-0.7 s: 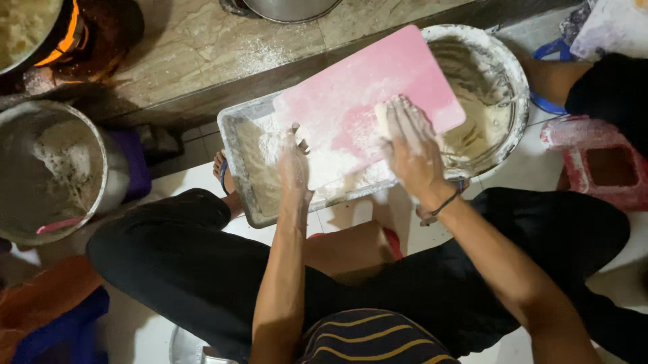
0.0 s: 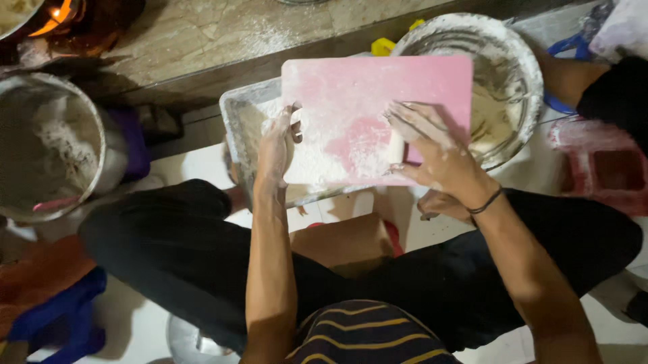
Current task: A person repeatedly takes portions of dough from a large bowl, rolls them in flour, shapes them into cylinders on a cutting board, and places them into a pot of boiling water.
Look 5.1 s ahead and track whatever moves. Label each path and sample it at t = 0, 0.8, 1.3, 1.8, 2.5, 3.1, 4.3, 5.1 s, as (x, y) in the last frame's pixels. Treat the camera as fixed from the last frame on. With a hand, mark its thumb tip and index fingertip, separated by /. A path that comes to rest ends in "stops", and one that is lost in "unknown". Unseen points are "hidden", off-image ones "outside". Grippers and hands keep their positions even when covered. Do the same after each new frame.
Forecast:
pink cutting board: (377, 119) (383, 97) (383, 115) outside (348, 79) stops
small piece of dough: (396, 145) (403, 110) outside outside hidden hidden hidden hidden
small piece of dough: hidden hidden hidden hidden hidden hidden (450, 158) (379, 124)
left hand: (285, 117)/(296, 112) (296, 126)/(302, 117) (299, 130)/(305, 122) outside (283, 112)/(291, 111) (353, 177)/(344, 171) (362, 129)/(358, 128) (334, 132)/(346, 138)
right hand: (388, 170)/(391, 124) (380, 158)/(399, 107) (392, 152)/(410, 106) (424, 139)/(428, 131) (444, 155)/(446, 157) (443, 157)/(448, 156) (446, 166)/(450, 157) (384, 131)/(376, 134)

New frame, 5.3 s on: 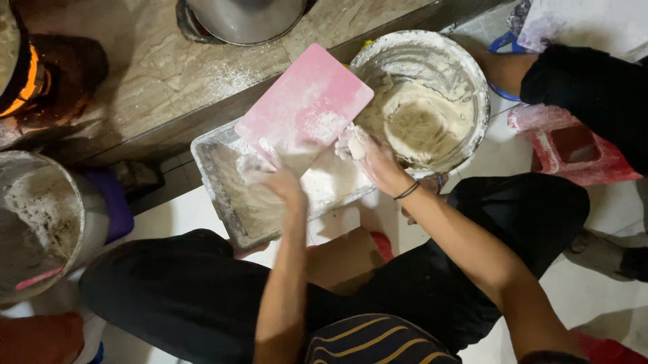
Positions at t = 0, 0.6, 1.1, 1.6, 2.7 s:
pink cutting board: (304, 109) (340, 124) (344, 116) (336, 118) (235, 36)
small piece of dough: (355, 146) (344, 146) (349, 137) (355, 128) outside
left hand: (288, 163)/(278, 165) (271, 157)/(277, 152) (271, 157)/(276, 149) (263, 154)/(269, 149) (211, 110)/(215, 114)
right hand: (356, 137)/(352, 137) (348, 163)/(339, 143) (344, 164)/(334, 144) (351, 161)/(358, 125) (380, 143)/(380, 108)

